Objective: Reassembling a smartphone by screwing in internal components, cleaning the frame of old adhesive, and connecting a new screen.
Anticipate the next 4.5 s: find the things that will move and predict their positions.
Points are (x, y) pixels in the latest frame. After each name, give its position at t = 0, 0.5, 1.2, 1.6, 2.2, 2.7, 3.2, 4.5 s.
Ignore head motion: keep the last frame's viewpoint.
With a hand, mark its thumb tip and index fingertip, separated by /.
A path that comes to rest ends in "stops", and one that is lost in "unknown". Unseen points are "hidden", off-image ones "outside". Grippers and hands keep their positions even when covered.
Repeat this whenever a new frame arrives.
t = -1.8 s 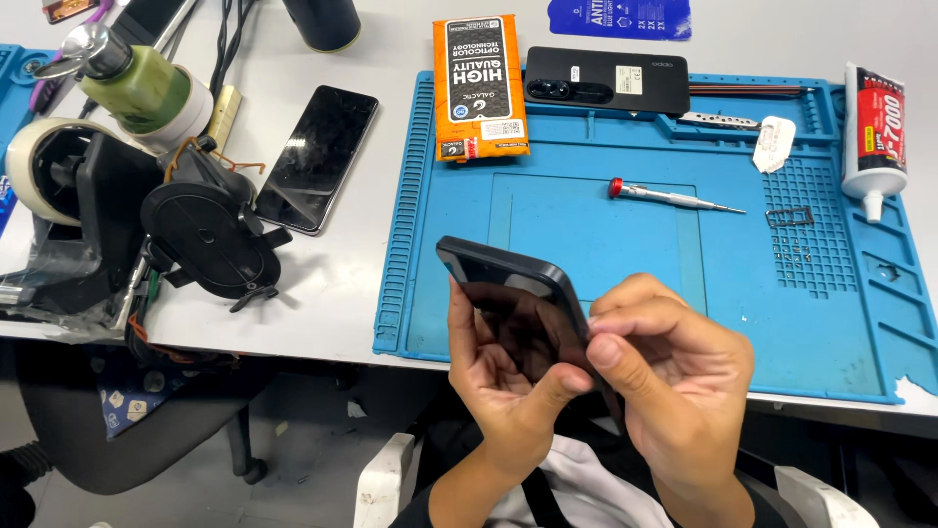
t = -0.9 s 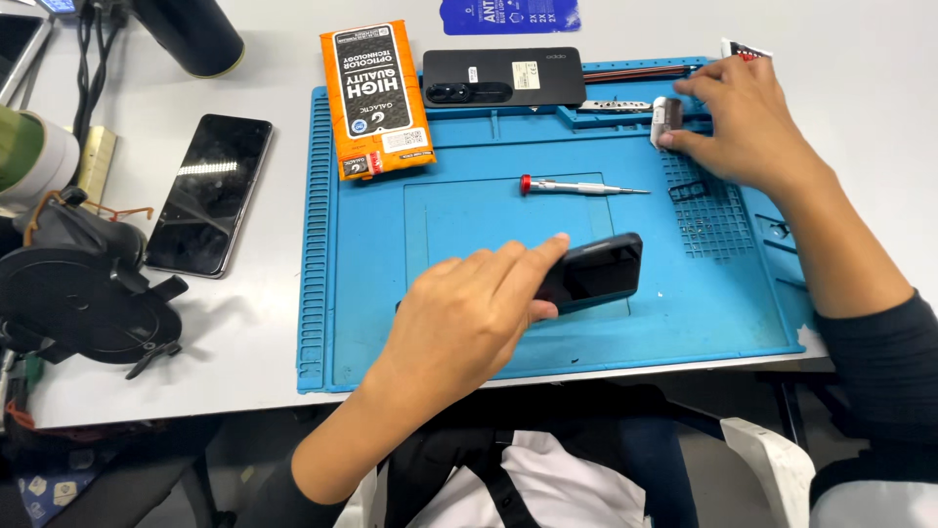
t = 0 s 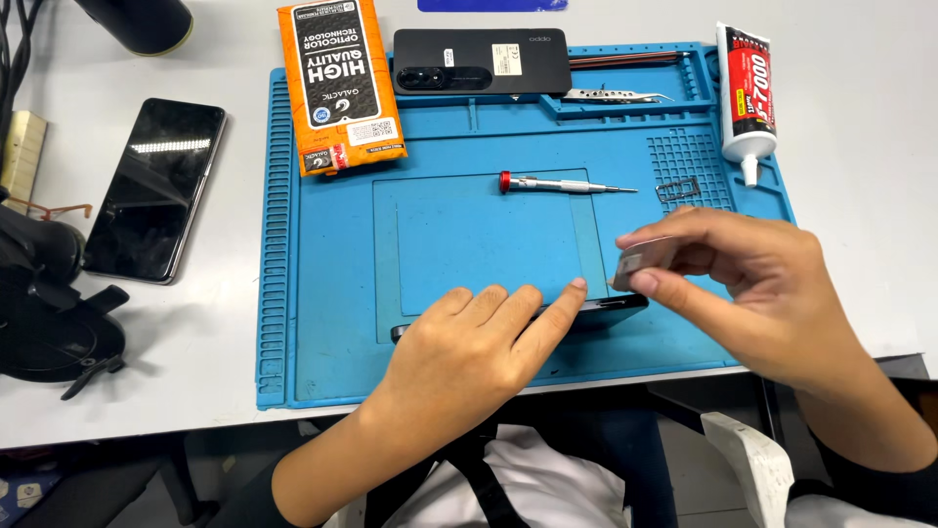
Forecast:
thin metal pry card: (645, 261) (634, 290) (632, 324) (626, 316) (644, 339) (629, 323) (615, 335) (590, 357)
left hand: (524, 296)/(574, 284) (535, 297)/(565, 281) (534, 295)/(563, 286) (543, 292)/(550, 293) (480, 329)/(461, 312) (481, 333)/(461, 322) (479, 323)/(463, 314) (501, 326)/(460, 330)
right hand: (639, 283)/(623, 256) (625, 304)/(629, 289) (640, 309)/(636, 321) (638, 294)/(630, 311) (676, 326)/(658, 331) (615, 320)/(626, 320) (631, 305)/(631, 323) (605, 324)/(617, 339)

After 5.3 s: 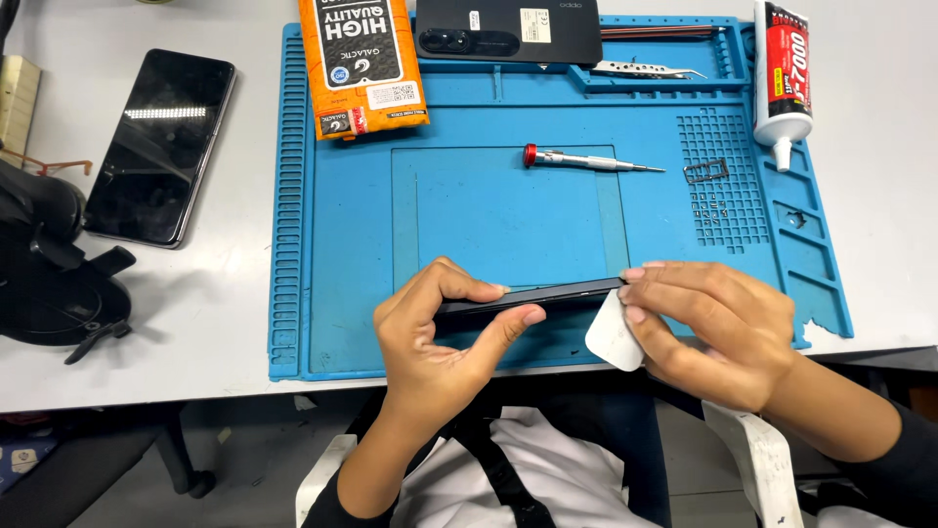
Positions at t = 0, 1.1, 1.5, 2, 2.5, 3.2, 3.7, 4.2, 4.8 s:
black smartphone under repair: (557, 295) (556, 294) (552, 297) (556, 296) (558, 295) (552, 293) (552, 296) (555, 297) (538, 304)
thin metal pry card: (617, 331) (585, 302) (600, 339) (630, 268) (623, 287) (567, 339) (576, 355) (561, 351) (537, 320)
left hand: (539, 308)/(489, 307) (541, 308)/(492, 307) (532, 313)/(499, 307) (535, 311)/(498, 312) (533, 310)/(498, 307) (528, 309)/(493, 308) (529, 310)/(495, 306) (522, 311)/(500, 302) (515, 315)/(500, 304)
right hand: (637, 305)/(634, 316) (610, 282)/(615, 301) (616, 313)/(610, 318) (614, 285)/(622, 265) (600, 294)/(609, 284) (586, 323)/(585, 326) (572, 342)/(567, 333) (563, 333)/(561, 342) (566, 293)/(550, 320)

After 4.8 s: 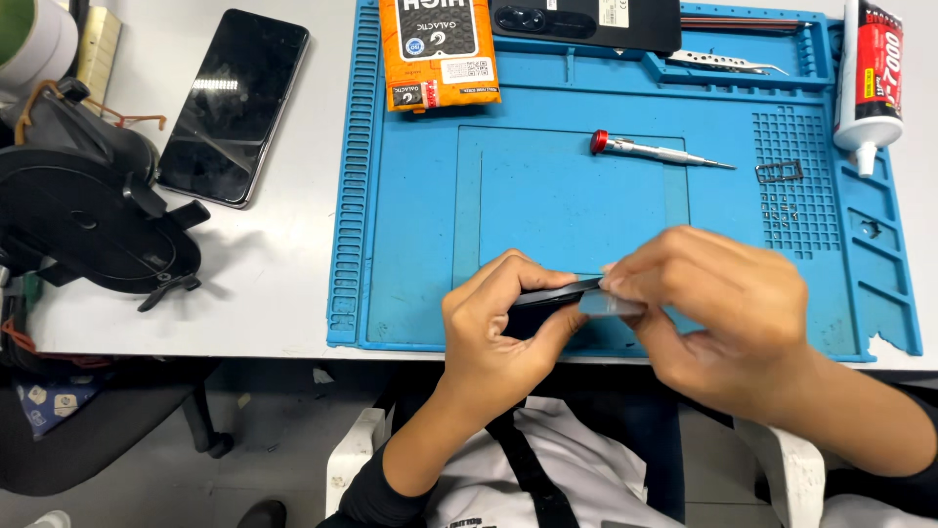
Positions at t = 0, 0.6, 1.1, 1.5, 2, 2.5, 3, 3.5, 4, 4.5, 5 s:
black smartphone under repair: (608, 289) (632, 305) (638, 299) (635, 307) (665, 312) (716, 328) (709, 312) (695, 339) (743, 339) (807, 316) (871, 307)
thin metal pry card: (611, 304) (762, 338) (795, 315) (723, 365) (724, 375) (798, 362) (755, 420) (865, 370) (827, 411) (935, 346) outside
left hand: (581, 298)/(569, 286) (653, 321)/(593, 285) (669, 311)/(616, 278) (683, 319)/(627, 295) (723, 331)/(665, 305) (787, 356)/(720, 308) (767, 338)/(699, 298) (748, 374)/(693, 314) (787, 380)/(740, 315) (842, 329)/(811, 302) (928, 315)/(876, 294)
right hand: (644, 278)/(625, 305) (720, 329)/(767, 319) (732, 316)/(774, 300) (680, 324)/(742, 335) (684, 331)/(754, 351) (755, 339)/(767, 325) (730, 425)/(813, 402) (806, 366)/(814, 335) (798, 384)/(774, 359) (824, 340)/(856, 303) outside

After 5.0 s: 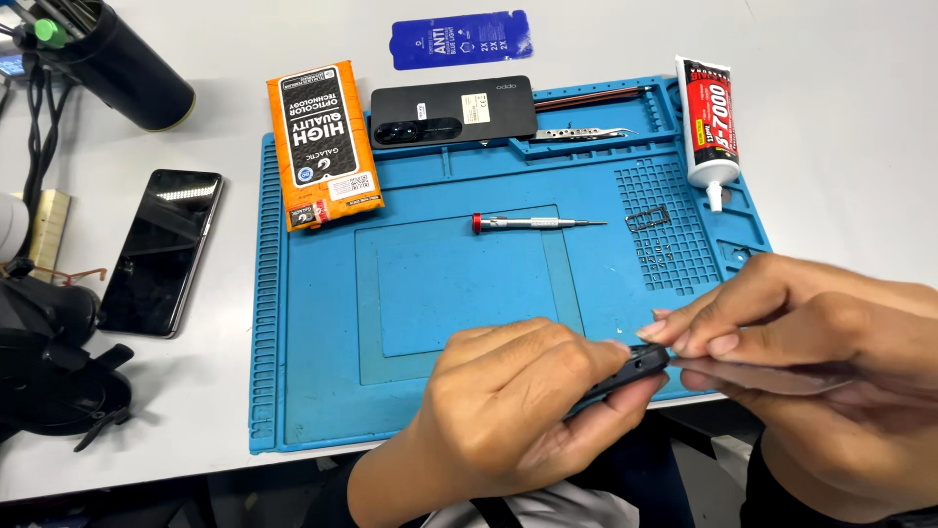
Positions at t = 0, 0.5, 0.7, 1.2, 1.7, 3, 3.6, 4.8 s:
black smartphone under repair: (616, 374) (621, 362) (613, 353) (589, 388) (588, 386) (575, 357) (571, 349) (603, 343)
thin metal pry card: (762, 377) (694, 404) (695, 387) (722, 409) (618, 464) (645, 391) (595, 427) (746, 448)
left hand: (657, 375)/(616, 362) (657, 362)/(626, 355) (650, 360)/(617, 345) (648, 401)/(603, 363) (626, 389)/(602, 363) (605, 367)/(594, 330) (580, 352)/(589, 327) (611, 362)/(600, 326)
right hand: (700, 362)/(714, 354) (673, 375)/(699, 380) (676, 346)/(695, 361) (703, 406)/(689, 367) (638, 473)/(614, 439) (646, 384)/(624, 366) (610, 414)/(596, 366) (718, 430)/(699, 392)

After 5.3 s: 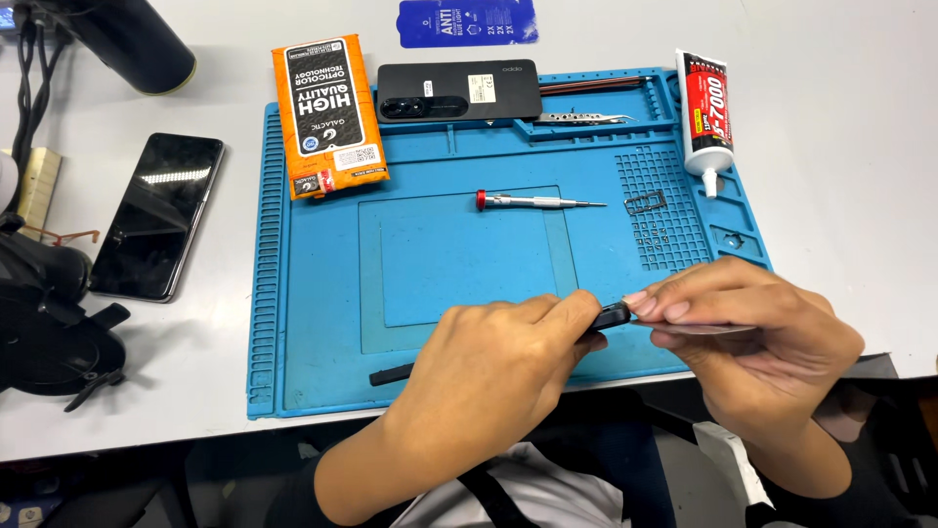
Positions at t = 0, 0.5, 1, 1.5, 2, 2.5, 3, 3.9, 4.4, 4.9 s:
black smartphone under repair: (506, 348) (517, 343) (514, 346) (525, 339) (521, 336) (517, 346) (517, 342) (509, 347) (517, 346) (509, 344)
thin metal pry card: (701, 329) (677, 322) (633, 360) (661, 332) (641, 335) (555, 339) (529, 377) (473, 353) (450, 397) (437, 363)
left hand: (597, 339)/(570, 334) (569, 337)/(581, 332) (549, 346)/(579, 343) (516, 370)/(505, 342) (509, 360)/(500, 348) (500, 366)/(505, 344) (499, 364)/(501, 341) (480, 376)/(481, 351) (467, 371)/(477, 351) (476, 367)/(477, 348)
right hand: (644, 330)/(677, 322) (648, 331)/(670, 326) (637, 333)/(641, 347) (643, 318)/(660, 328) (634, 314)/(646, 331) (556, 341)/(558, 330) (538, 364)/(549, 363) (483, 361)/(490, 358) (477, 387)/(470, 387) (455, 354)/(462, 362)

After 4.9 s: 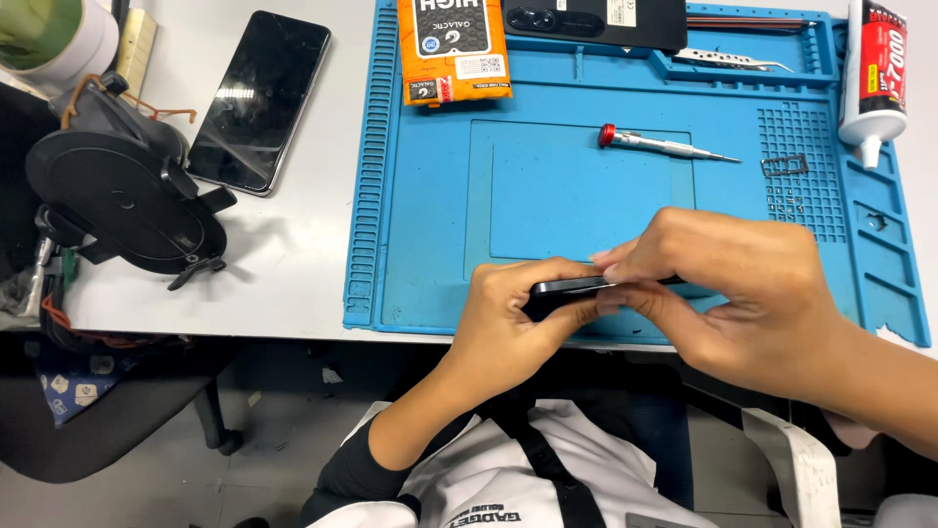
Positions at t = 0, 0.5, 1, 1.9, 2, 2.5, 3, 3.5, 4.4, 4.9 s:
black smartphone under repair: (652, 283) (660, 283) (660, 282) (660, 279) (652, 270) (610, 244) (687, 196) (712, 209) (722, 210) (674, 228)
thin metal pry card: (589, 289) (597, 323) (596, 314) (558, 336) (553, 321) (701, 275) (913, 238) (888, 228) (790, 222) (893, 121)
left hand: (609, 303)/(611, 284) (588, 303)/(605, 282) (595, 303)/(610, 281) (565, 309)/(564, 301) (566, 310)/(558, 304) (617, 269)/(597, 231) (734, 210)/(707, 174) (763, 232)/(746, 189) (786, 230)/(765, 157) (747, 236)/(607, 140)
right hand: (613, 282)/(619, 291) (628, 312)/(620, 317) (637, 300)/(624, 304) (578, 309)/(582, 318) (575, 304)/(585, 318) (683, 263)/(700, 265) (878, 229)/(915, 219) (849, 229)/(889, 204) (838, 197)/(823, 199) (825, 133)/(917, 81)

